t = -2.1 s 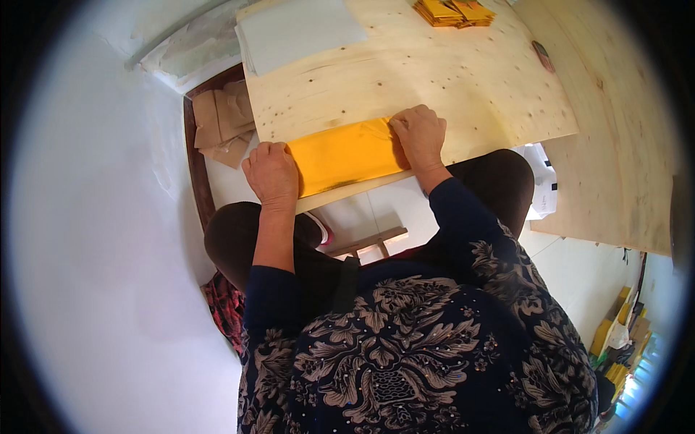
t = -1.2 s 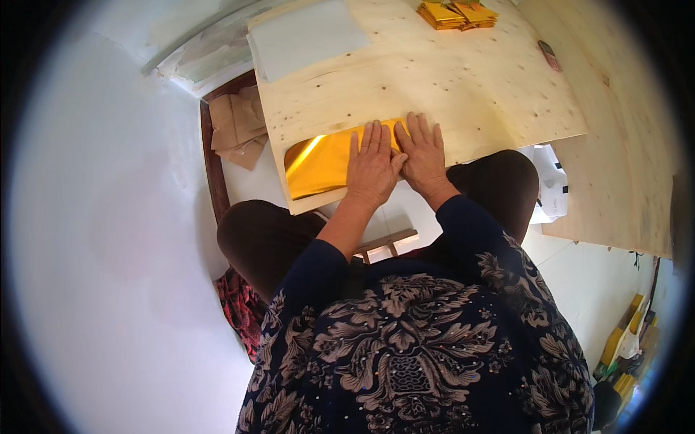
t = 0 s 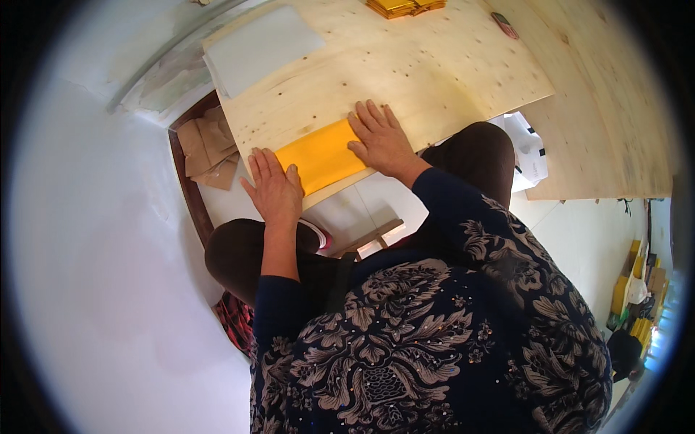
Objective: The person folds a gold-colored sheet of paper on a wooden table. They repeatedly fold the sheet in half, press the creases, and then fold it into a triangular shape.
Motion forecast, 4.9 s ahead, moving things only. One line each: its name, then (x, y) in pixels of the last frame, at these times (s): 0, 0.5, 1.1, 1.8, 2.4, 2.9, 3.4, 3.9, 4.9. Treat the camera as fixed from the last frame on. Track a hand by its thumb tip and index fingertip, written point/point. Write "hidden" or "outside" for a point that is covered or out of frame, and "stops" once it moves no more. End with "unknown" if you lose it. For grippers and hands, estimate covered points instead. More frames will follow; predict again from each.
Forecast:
gold foil paper sheet: (321, 156) (326, 154) (327, 155) (305, 167) (315, 157) (336, 149) (367, 177) (389, 206) (325, 203)
left hand: (291, 168)/(264, 151) (314, 158)/(284, 140) (285, 175)/(263, 152) (353, 155)/(319, 128) (322, 206)/(307, 168) (319, 176)/(317, 165) (350, 193)/(354, 173) (363, 188)/(335, 143) (168, 204)/(169, 197)
right hand: (348, 145)/(348, 114) (354, 144)/(353, 114) (263, 152)/(273, 122) (339, 142)/(334, 115) (343, 153)/(341, 127) (404, 157)/(412, 126) (436, 172)/(419, 124) (406, 193)/(403, 182) (414, 185)/(412, 179)

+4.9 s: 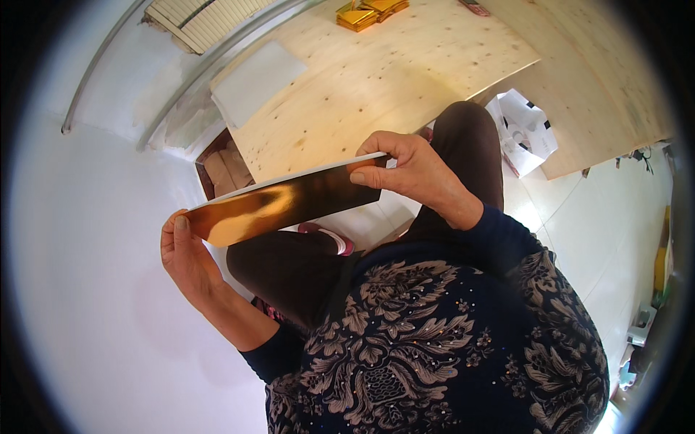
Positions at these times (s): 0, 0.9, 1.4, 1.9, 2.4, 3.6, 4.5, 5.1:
gold foil paper sheet: (285, 203) (330, 194) (322, 198) (314, 194) (333, 185) (314, 171) (317, 166) (315, 164)
left hand: (179, 217)/(181, 212) (281, 186)/(267, 163) (296, 169)/(294, 160) (289, 172)/(286, 165) (325, 182)/(318, 177) (266, 180)/(253, 173) (318, 173)/(294, 155) (313, 177)/(289, 161)
right hand: (354, 176)/(357, 171) (322, 171)/(322, 157) (339, 179)/(346, 170) (337, 184)/(341, 176) (337, 166)/(338, 155) (346, 133)/(352, 118) (321, 169)/(319, 142) (325, 168)/(321, 140)

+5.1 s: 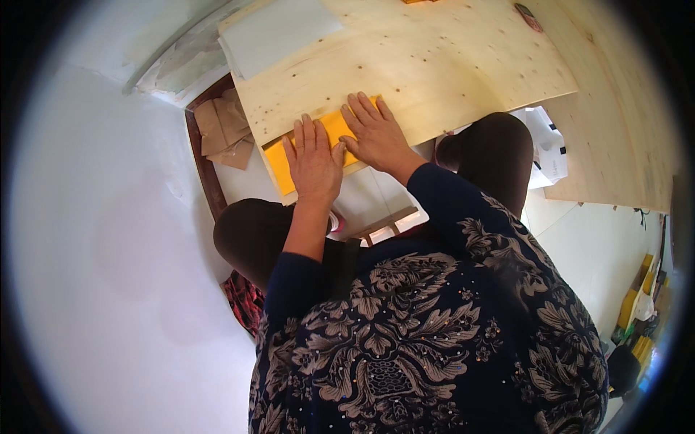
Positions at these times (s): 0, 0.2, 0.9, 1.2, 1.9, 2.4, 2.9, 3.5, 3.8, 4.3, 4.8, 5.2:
gold foil paper sheet: (335, 132) (335, 140) (328, 147) (326, 140) (326, 138) (337, 135) (338, 137) (313, 109) (327, 100) (335, 77) (352, 74) (360, 80)
left hand: (330, 146)/(305, 123) (320, 151)/(297, 129) (312, 155)/(292, 135) (313, 154)/(289, 133) (326, 182)/(316, 147) (335, 166)/(328, 141) (358, 174)/(352, 143) (287, 128)/(283, 108) (291, 125)/(287, 107) (341, 83)/(312, 44) (345, 61)/(339, 59) (352, 66)/(346, 69)
right hand: (345, 140)/(346, 108) (365, 137)/(368, 105) (315, 117)/(330, 86) (346, 131)/(344, 107) (346, 137)/(344, 111) (382, 156)/(358, 128) (388, 161)/(366, 138) (419, 90)/(413, 77) (410, 65)/(374, 91) (358, 66)/(355, 68) (364, 72)/(362, 70) (369, 62)/(369, 61)

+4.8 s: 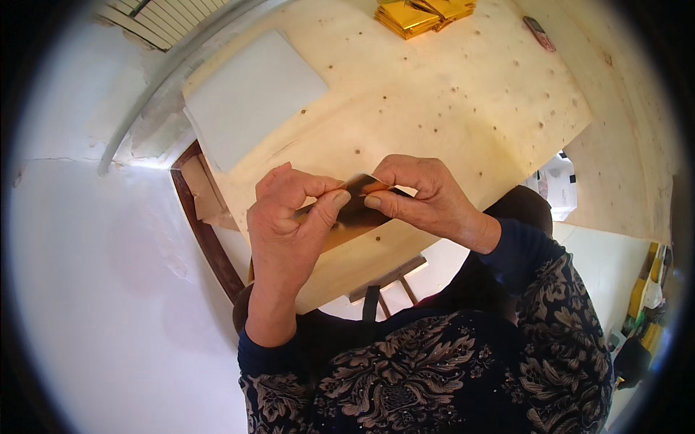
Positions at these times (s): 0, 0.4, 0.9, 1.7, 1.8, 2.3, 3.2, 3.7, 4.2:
gold foil paper sheet: (353, 212) (365, 228) (354, 215) (333, 258) (345, 256) (324, 256) (310, 262) (307, 262) (311, 257)
left hand: (343, 194)/(334, 192) (352, 203)/(346, 207) (312, 234)/(303, 223) (318, 290)/(316, 271) (341, 262)/(341, 239) (362, 225)/(342, 190) (366, 240)/(360, 237) (346, 242)/(344, 245) (346, 240)/(344, 244)
right hand: (369, 205)/(366, 197) (375, 198)/(375, 193) (405, 184)/(397, 182) (401, 257)/(399, 255) (401, 258)/(399, 255) (396, 253)/(400, 248) (370, 233)/(373, 224) (375, 223)/(363, 206) (390, 228)/(380, 214)

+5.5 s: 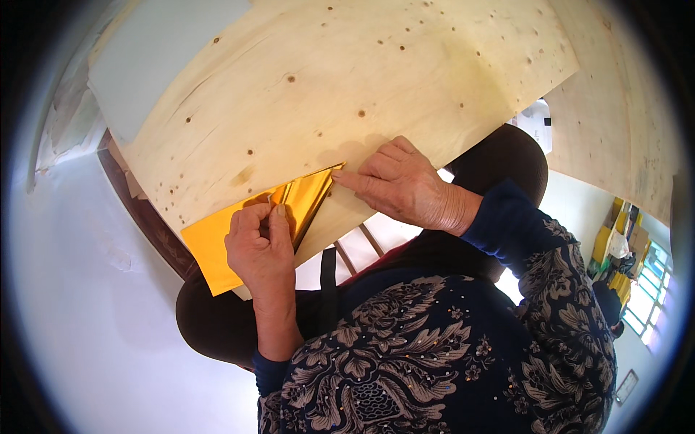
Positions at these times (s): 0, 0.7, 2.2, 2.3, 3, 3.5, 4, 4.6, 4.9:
gold foil paper sheet: (264, 212) (265, 213) (243, 224) (243, 225) (238, 223) (233, 230) (232, 224) (249, 219) (245, 221)
left hand: (277, 210)/(272, 213) (275, 210)/(269, 214) (282, 203)/(276, 198) (282, 202)/(276, 196) (282, 196)/(274, 184) (288, 195)/(276, 183) (285, 210)/(270, 192) (333, 248)/(298, 224) (321, 260)/(293, 237)
right hand: (365, 192)/(339, 176) (368, 190)/(341, 171) (367, 180)/(342, 163) (367, 179)/(342, 163) (363, 171)/(338, 156) (296, 159)/(274, 139) (264, 171)/(241, 138) stops

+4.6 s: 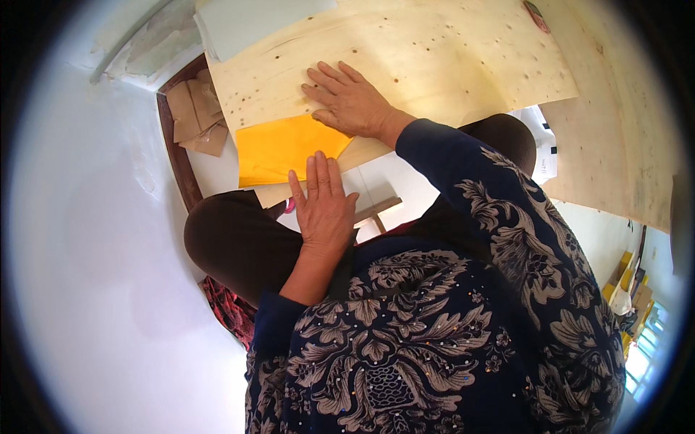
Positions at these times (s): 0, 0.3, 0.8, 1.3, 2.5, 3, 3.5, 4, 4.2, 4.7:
gold foil paper sheet: (291, 148) (288, 147) (275, 149) (277, 144) (290, 137) (287, 137) (287, 135) (294, 131) (277, 135) (280, 136)
left hand: (352, 197)/(330, 161) (339, 207)/(323, 171) (328, 145)/(325, 120) (331, 156)/(326, 124) (332, 155)/(324, 120) (333, 153)/(324, 119) (329, 169)/(324, 119) (315, 147)/(315, 131) (334, 138)/(333, 120) (328, 133)/(334, 115)
right hand: (317, 113)/(305, 85) (315, 112)/(305, 85) (316, 111)/(306, 84) (306, 88)/(309, 58) (359, 169)/(352, 132) (336, 182)/(333, 140) (341, 173)/(337, 136) (334, 181)/(324, 150) (333, 182)/(324, 152) (330, 198)/(318, 169)

